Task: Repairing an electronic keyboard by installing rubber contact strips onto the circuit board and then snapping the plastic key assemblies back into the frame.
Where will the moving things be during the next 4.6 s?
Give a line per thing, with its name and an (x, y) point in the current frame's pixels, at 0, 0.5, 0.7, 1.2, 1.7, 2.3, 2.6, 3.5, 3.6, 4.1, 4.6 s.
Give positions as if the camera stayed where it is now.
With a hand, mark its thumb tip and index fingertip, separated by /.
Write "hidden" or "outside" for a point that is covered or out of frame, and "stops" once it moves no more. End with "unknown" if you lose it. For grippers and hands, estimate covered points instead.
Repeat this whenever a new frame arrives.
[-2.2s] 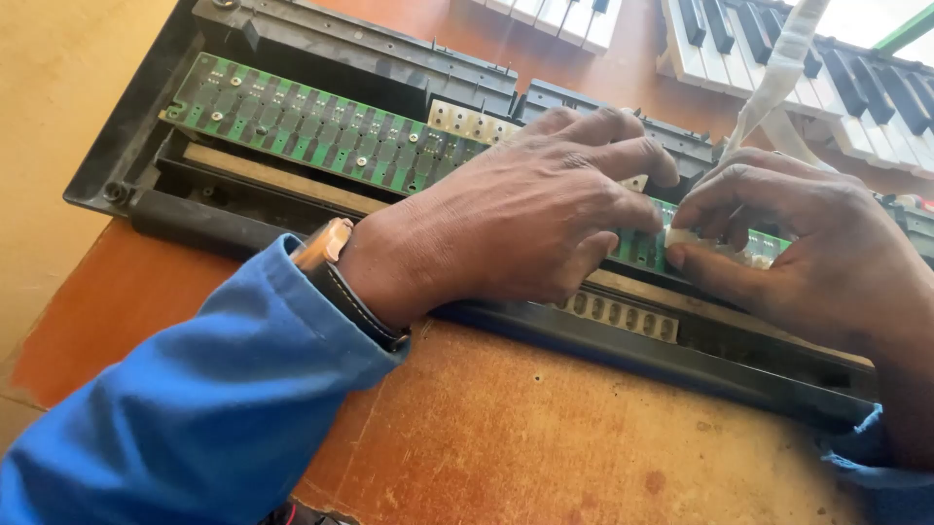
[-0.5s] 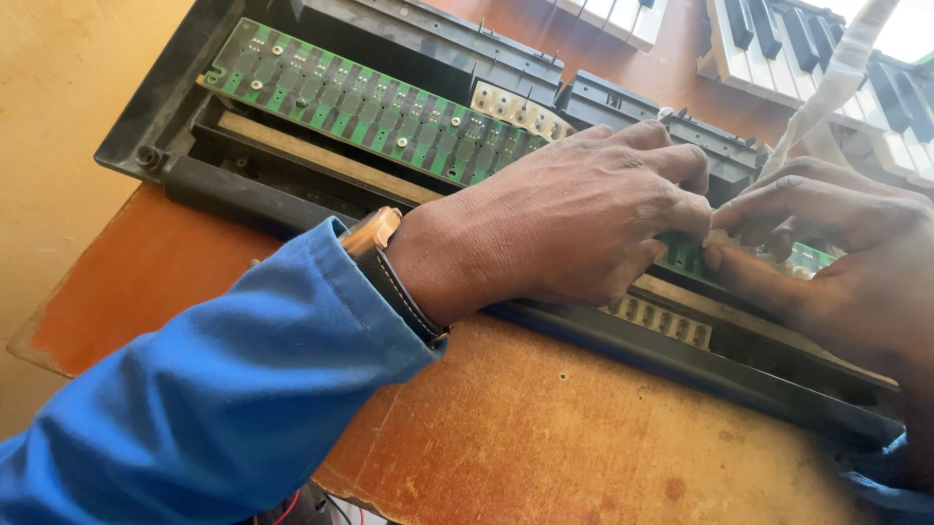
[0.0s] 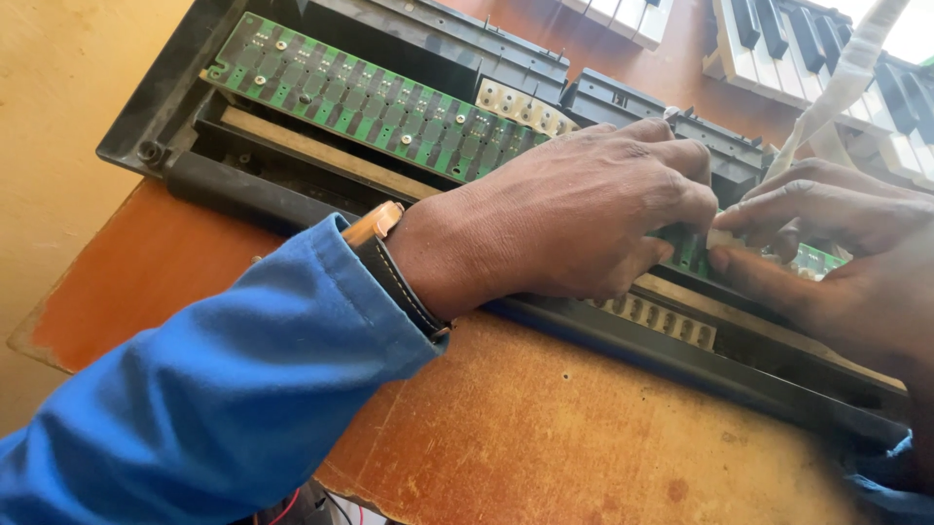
left hand: (671, 260)/(688, 243) (672, 256)/(683, 233) (674, 261)/(685, 238) (671, 257)/(676, 225) (672, 265)/(690, 225) (677, 260)/(707, 241) (677, 257)/(701, 234) (674, 258)/(707, 245) (672, 261)/(701, 238) (676, 260)/(697, 239) (676, 254)/(704, 246)
right hand: (706, 246)/(715, 226) (709, 248)/(720, 228) (707, 245)/(722, 237) (711, 249)/(715, 219) (712, 262)/(727, 211) (714, 258)/(726, 237) (716, 257)/(732, 238) (715, 252)/(726, 229) (713, 251)/(724, 233) (711, 254)/(722, 234) (716, 255)/(730, 231)

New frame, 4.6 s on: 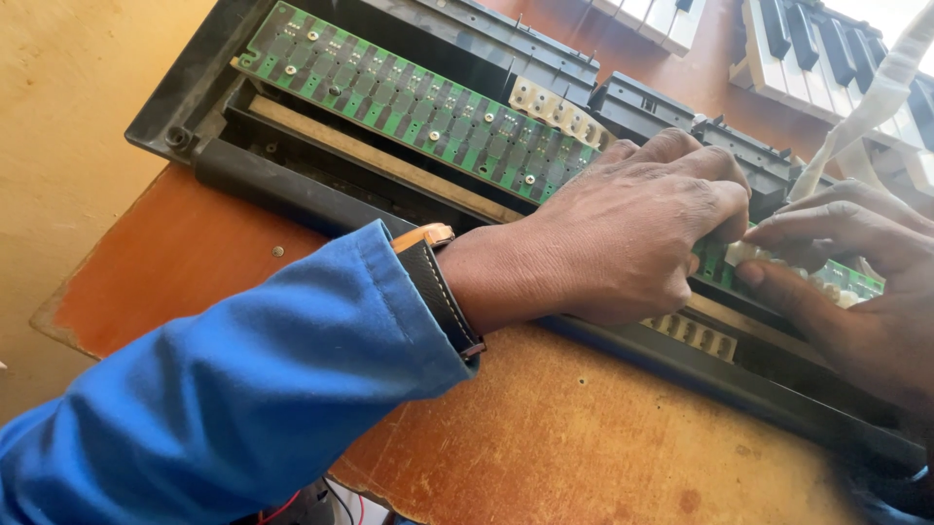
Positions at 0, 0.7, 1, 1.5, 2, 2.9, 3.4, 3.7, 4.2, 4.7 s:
left hand: (699, 261)/(727, 254) (691, 269)/(729, 244) (694, 268)/(727, 248) (678, 281)/(734, 256) (685, 281)/(729, 248) (688, 282)/(735, 261) (690, 302)/(735, 246) (692, 301)/(730, 249) (699, 308)/(737, 250) (698, 309)/(725, 246)

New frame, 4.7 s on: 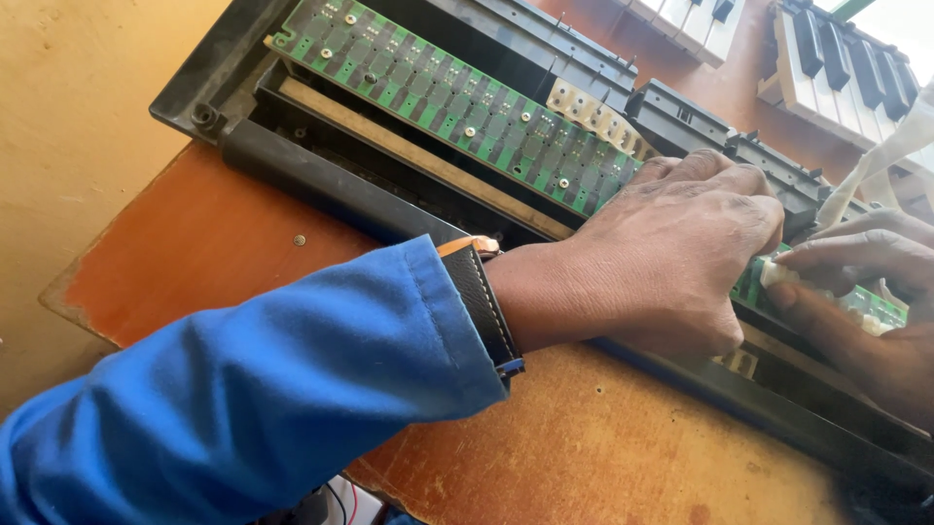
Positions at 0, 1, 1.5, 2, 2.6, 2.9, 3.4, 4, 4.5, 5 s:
white rubber contact strip: (862, 318) (853, 315) (854, 314) (855, 315) (845, 315) stops
left hand: (723, 326)/(754, 265) (721, 329)/(753, 279) (724, 320)/(757, 278) (720, 330)/(749, 278) (717, 329)/(758, 259) (727, 329)/(760, 260) (723, 317)/(757, 265) (710, 307)/(728, 275) (717, 305)/(733, 270) (724, 312)/(747, 265)
right hand: (770, 291)/(786, 264) (771, 299)/(793, 261) (756, 289)/(793, 262) (770, 280)/(795, 257) (768, 273)/(786, 261) stops

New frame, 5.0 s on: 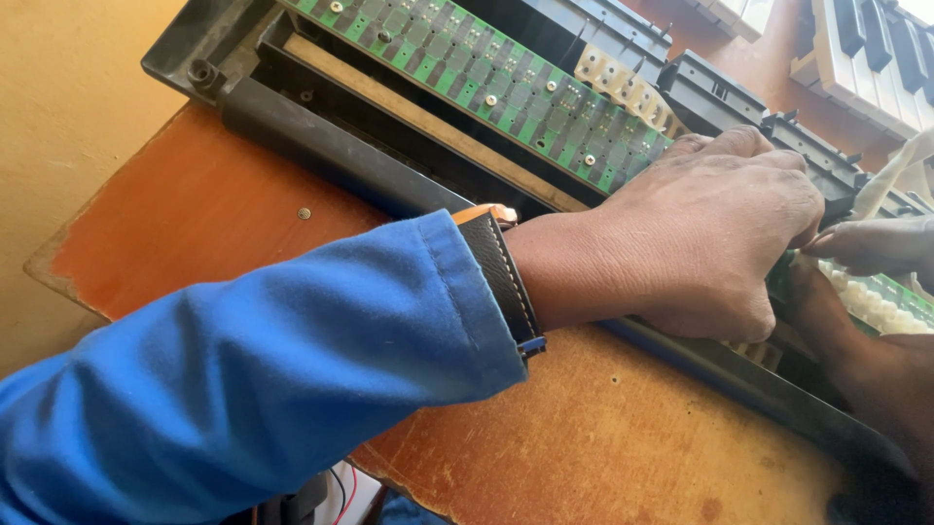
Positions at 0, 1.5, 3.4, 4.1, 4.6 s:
white rubber contact strip: (876, 306) (877, 305) (877, 304) (918, 302) outside
left hand: (754, 304)/(779, 254) (774, 357)/(777, 261) (759, 311)/(778, 243) (800, 269)/(829, 215) (738, 153)/(749, 143)
right hand: (792, 264)/(824, 248) (788, 269)/(832, 252) (790, 282)/(816, 246) (816, 282)/(849, 222) (864, 230)/(860, 233)

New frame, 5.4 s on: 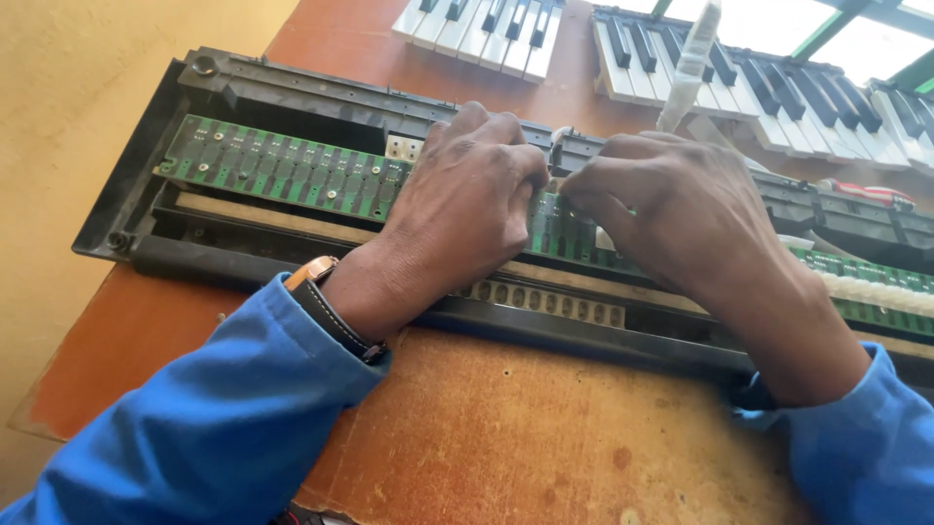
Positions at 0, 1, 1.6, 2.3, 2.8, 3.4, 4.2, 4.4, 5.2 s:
white rubber contact strip: (409, 150) (576, 125) (560, 214) (551, 206) (546, 203) (541, 202) (538, 205) (534, 211) (529, 225)
left hand: (537, 185)/(536, 197) (601, 142)/(587, 99) (568, 229)/(548, 212) (580, 219)/(554, 200) (574, 219)/(568, 204) (578, 216)/(567, 210) (575, 220)/(559, 215) (573, 227)/(557, 219) (566, 249)/(552, 228)
right hand: (569, 185)/(568, 208) (673, 114)/(654, 127) (607, 198)/(603, 218) (604, 217)/(601, 217) (595, 227)/(597, 228) (607, 220)/(603, 217) (598, 223)/(594, 228) (600, 227)/(595, 233) (604, 246)/(595, 234)

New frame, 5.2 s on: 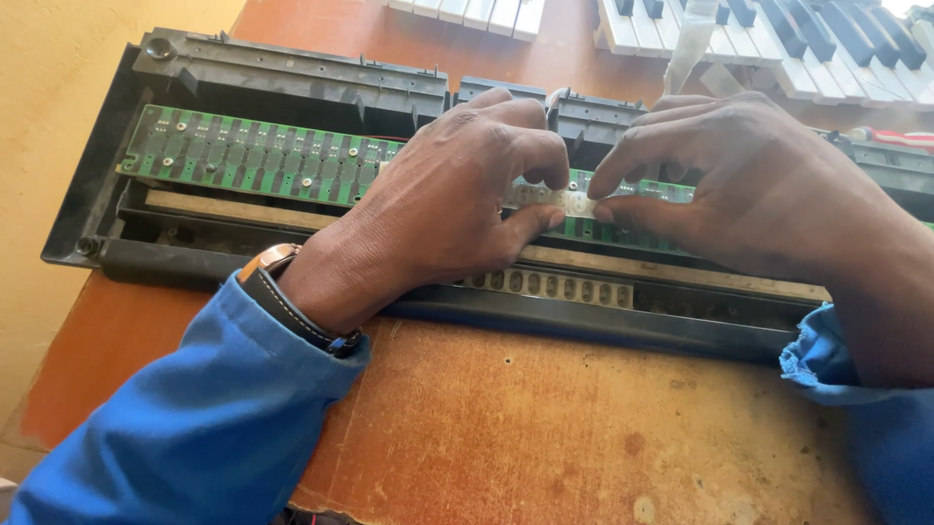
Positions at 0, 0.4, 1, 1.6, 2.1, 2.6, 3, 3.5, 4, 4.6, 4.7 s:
white rubber contact strip: (522, 195) (538, 196) (535, 196) (498, 195) (498, 195) (505, 188) stops
white rubber contact strip: (534, 284) (534, 284) (534, 284) (534, 284) (534, 284) (534, 284) (525, 277) (514, 281) (424, 134) (297, 111) (253, 90)
left hand: (563, 220)/(547, 197) (578, 213)/(570, 198) (572, 216)/(566, 196) (400, 189)/(428, 139) (426, 182)/(422, 137) (397, 212)/(392, 192) (408, 254)/(380, 277) (408, 266)/(403, 276) (432, 262)/(438, 149) (275, 79)/(268, 78) (304, 133)/(303, 109)
right hand: (606, 214)/(596, 201) (610, 213)/(598, 186) (589, 216)/(589, 206) (596, 215)/(594, 209) (599, 238)/(615, 236) (612, 313)/(632, 310) (605, 321)/(607, 316) (560, 280)/(552, 269) (498, 98)/(534, 107) (309, 118)/(348, 133) (318, 129)/(346, 144)

